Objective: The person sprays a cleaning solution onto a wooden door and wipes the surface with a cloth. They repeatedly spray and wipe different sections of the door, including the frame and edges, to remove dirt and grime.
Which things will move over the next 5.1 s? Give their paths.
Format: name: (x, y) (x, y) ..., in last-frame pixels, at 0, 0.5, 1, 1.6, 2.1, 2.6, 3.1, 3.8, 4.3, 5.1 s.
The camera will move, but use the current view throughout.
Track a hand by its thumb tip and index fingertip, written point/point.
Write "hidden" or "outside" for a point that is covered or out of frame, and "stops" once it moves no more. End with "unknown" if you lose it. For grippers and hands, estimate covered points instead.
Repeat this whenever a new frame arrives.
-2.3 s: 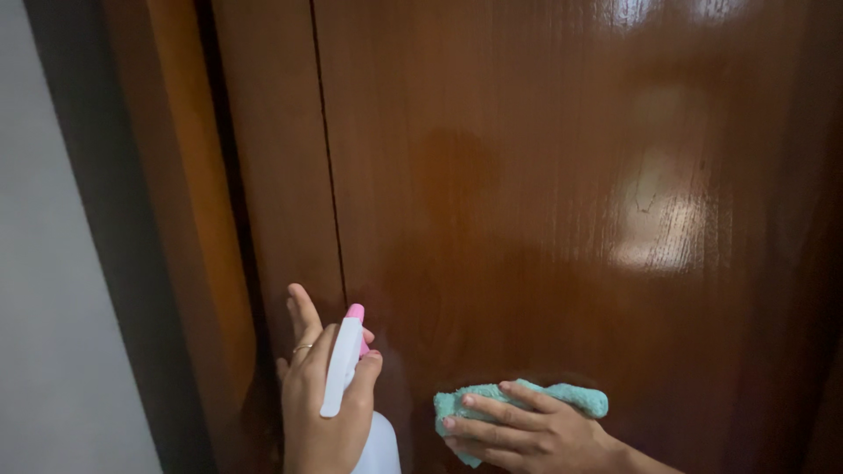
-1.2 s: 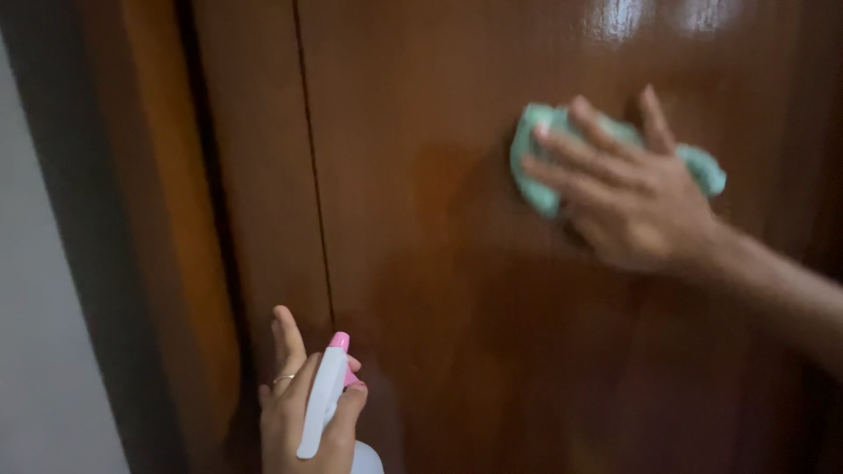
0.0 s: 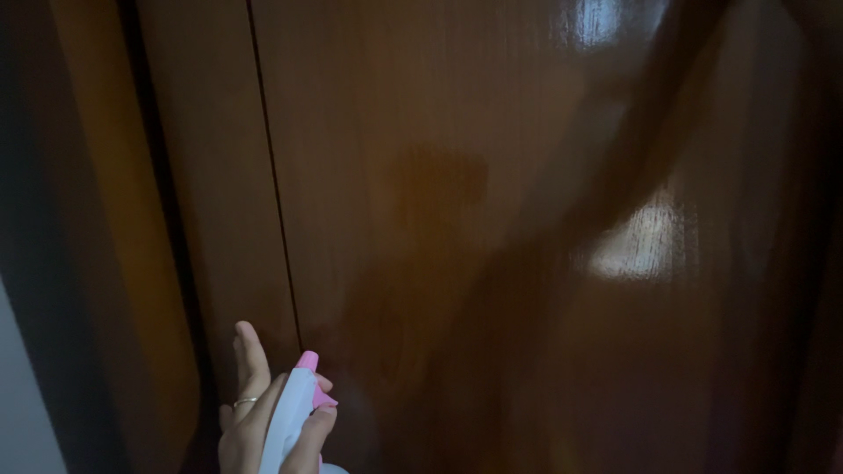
white spray bottle with pink nozzle: (295, 428) (300, 432) (293, 433) (297, 429) (305, 437) (312, 439) (304, 434) (292, 414) (283, 405) (260, 404)
mint green cloth: hidden hidden hidden (690, 127) (659, 286) (654, 414) (655, 473) (690, 314) (771, 45) hidden
left hand: (331, 407)/(324, 395) (333, 414)/(327, 403) (327, 414)/(326, 409) (328, 408)/(327, 411) (331, 403)/(330, 394) (336, 406)/(335, 399) (334, 408)/(334, 410) (320, 429)/(325, 419) (312, 406)/(308, 394) (291, 405)/(290, 397)

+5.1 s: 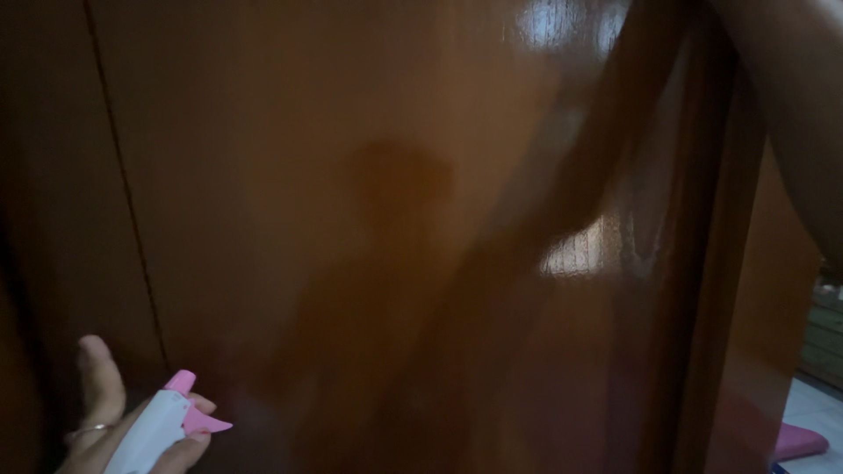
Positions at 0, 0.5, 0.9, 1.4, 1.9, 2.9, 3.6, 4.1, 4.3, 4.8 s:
white spray bottle with pink nozzle: (158, 435) (149, 445) (162, 461) outside outside outside outside outside outside outside
mint green cloth: hidden hidden hidden (607, 123) (581, 294) outside (513, 468) (491, 291) (491, 294) (458, 429)
left hand: (197, 431)/(196, 422) (197, 456)/(197, 426) (191, 421)/(194, 411) outside outside outside outside outside outside outside

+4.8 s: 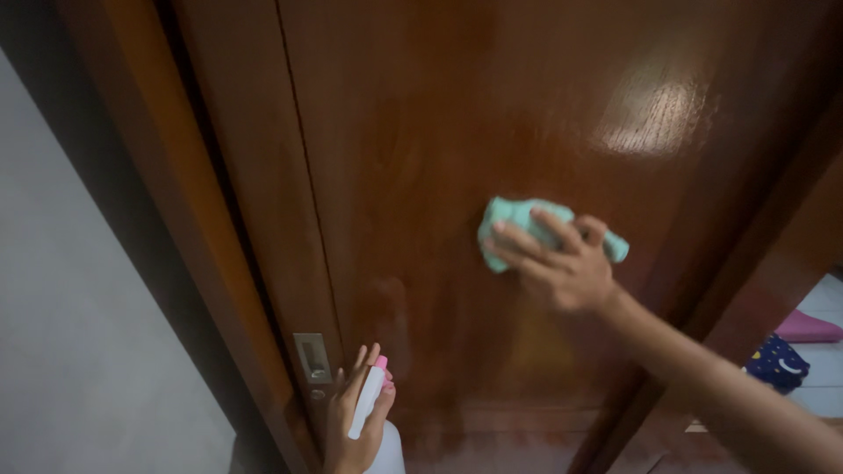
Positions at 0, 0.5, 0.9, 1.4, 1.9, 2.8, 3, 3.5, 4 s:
white spray bottle with pink nozzle: (375, 419) (369, 426) (363, 435) (355, 442) (355, 458) (350, 465) (349, 470) outside outside
mint green cloth: (540, 233) (507, 313) (502, 347) (496, 352) (474, 205) (452, 203) (441, 272) (442, 355) (476, 393)
left hand: (388, 382)/(377, 350) (383, 391)/(371, 356) (375, 404)/(369, 373) (369, 413)/(366, 396) (368, 434)/(362, 409) (365, 446)/(359, 423) (368, 450)/(363, 425) (374, 456)/(373, 433) (401, 461)/(402, 451)
right hand: (517, 261)/(491, 246) (497, 339)/(478, 324) (498, 369)/(476, 363) (495, 384)/(459, 370) (454, 226)/(425, 210) (439, 229)/(398, 213) (425, 296)/(397, 285) (437, 379)/(407, 374) (481, 430)/(463, 422)

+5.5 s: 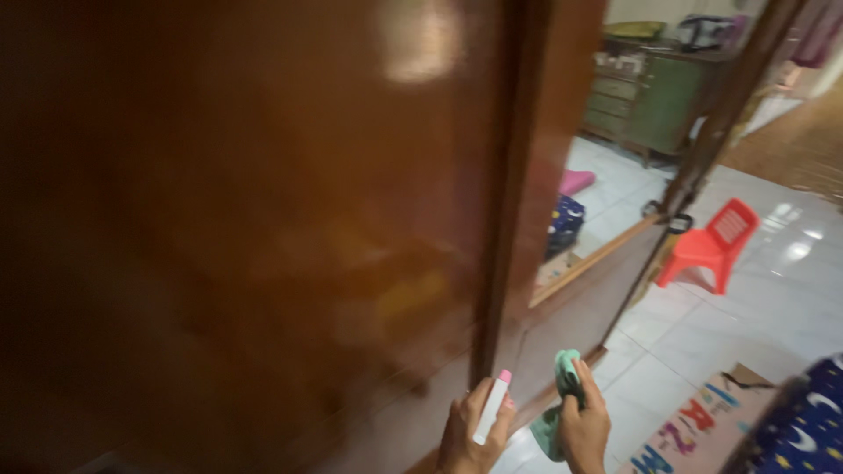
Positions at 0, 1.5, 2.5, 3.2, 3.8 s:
white spray bottle with pink nozzle: (490, 413) (586, 355) (539, 388) (527, 386) (534, 385)
mint green cloth: (560, 402) (613, 367) (568, 322) (624, 280) (579, 308)
left hand: (505, 398)/(503, 391) (591, 352)/(579, 347) (538, 379)/(534, 375) (521, 379)/(519, 364) (530, 379)/(529, 363)
right hand: (574, 394)/(576, 359) (629, 356)/(622, 348) (604, 299)/(568, 286) (660, 257)/(621, 247) (616, 288)/(580, 273)

